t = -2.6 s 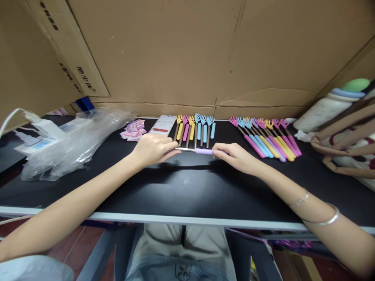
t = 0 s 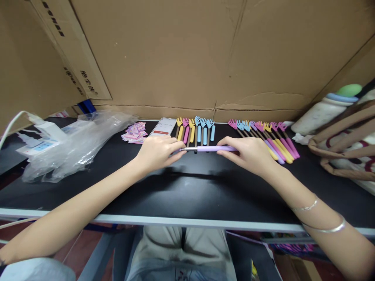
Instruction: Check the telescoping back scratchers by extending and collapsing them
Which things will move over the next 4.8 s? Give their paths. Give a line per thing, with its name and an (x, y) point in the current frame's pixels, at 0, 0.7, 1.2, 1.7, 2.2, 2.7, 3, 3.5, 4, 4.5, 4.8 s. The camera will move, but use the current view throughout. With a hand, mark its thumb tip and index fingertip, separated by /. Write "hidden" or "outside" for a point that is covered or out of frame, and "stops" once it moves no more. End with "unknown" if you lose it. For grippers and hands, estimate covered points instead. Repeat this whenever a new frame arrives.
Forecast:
purple telescoping back scratcher: (200, 149) (199, 153) (199, 153) stops
right hand: (217, 151)/(218, 149) (216, 155)/(217, 154) (216, 156)/(217, 155) (216, 156)/(217, 155) (216, 156)/(217, 155) (216, 156)/(217, 155) (216, 155)/(217, 155) (216, 156)/(217, 156) (216, 156)/(215, 154) (213, 159)/(212, 157) (214, 159)/(213, 157)

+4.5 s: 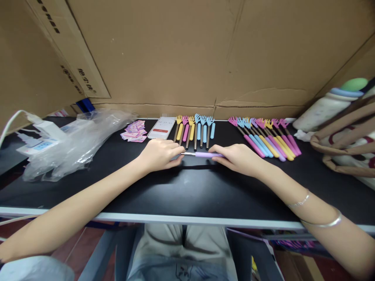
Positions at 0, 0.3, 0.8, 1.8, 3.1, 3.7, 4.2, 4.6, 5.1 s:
purple telescoping back scratcher: (197, 155) (198, 154) (199, 149) (199, 151) (199, 145) (200, 147) stops
left hand: (182, 153)/(178, 153) (182, 152)/(178, 152) (182, 149)/(179, 149) (180, 150)/(178, 151) (180, 145)/(177, 143) (181, 149)/(176, 146) (182, 151)/(177, 150) (182, 148)/(178, 147) (182, 147)/(180, 145)
right hand: (213, 157)/(212, 155) (214, 157)/(213, 155) (219, 150)/(220, 150) (218, 152)/(219, 153) (219, 148)/(220, 148) (221, 147)/(222, 149) (217, 153)/(221, 155) (216, 151)/(220, 155) (215, 152)/(217, 158)

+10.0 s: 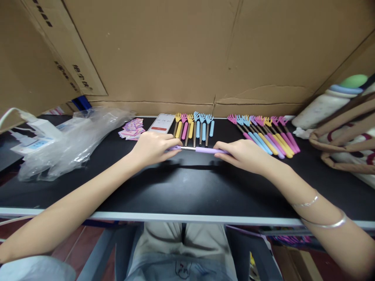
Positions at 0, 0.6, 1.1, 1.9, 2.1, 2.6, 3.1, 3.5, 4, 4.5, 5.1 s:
purple telescoping back scratcher: (196, 149) (197, 150) (196, 150) (197, 149) (197, 148) (197, 149) (199, 151) (199, 151) (199, 143) (200, 138) (200, 139)
left hand: (180, 147)/(177, 145) (180, 148)/(177, 145) (180, 148)/(177, 146) (181, 148)/(177, 146) (181, 148)/(178, 146) (181, 149)/(178, 147) (182, 153)/(180, 152) (183, 155)/(181, 155) (181, 141)/(182, 138) (179, 135)/(179, 133) (178, 138)/(179, 136)
right hand: (215, 154)/(218, 154) (215, 154)/(218, 154) (216, 154)/(218, 154) (216, 153)/(220, 154) (216, 151)/(221, 152) (216, 151)/(220, 153) (217, 153)/(221, 153) (217, 153)/(221, 154) (218, 147)/(221, 148) (220, 142)/(223, 144) (220, 143)/(223, 143)

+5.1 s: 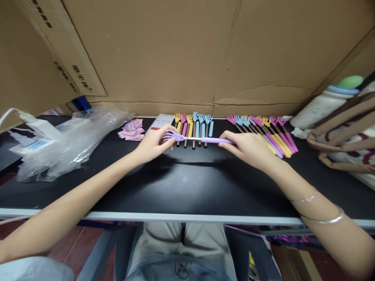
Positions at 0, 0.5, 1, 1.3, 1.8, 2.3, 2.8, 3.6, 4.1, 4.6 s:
purple telescoping back scratcher: (199, 139) (199, 140) (199, 141) (200, 142) (201, 144) stops
left hand: (177, 138)/(178, 137) (177, 139)/(179, 137) (177, 140)/(179, 137) (178, 143)/(180, 140) (178, 147)/(180, 142) stops

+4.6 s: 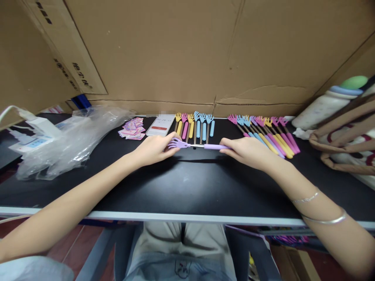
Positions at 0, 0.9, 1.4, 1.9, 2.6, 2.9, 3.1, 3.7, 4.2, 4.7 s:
left hand: (178, 149)/(178, 141) (178, 151)/(176, 144) (177, 154)/(175, 151) (176, 149)/(176, 147) (176, 152)/(175, 150) (177, 152)/(175, 150) (177, 151)/(175, 149) (180, 150)/(178, 149) (179, 149)/(180, 151) (181, 153)/(181, 155)

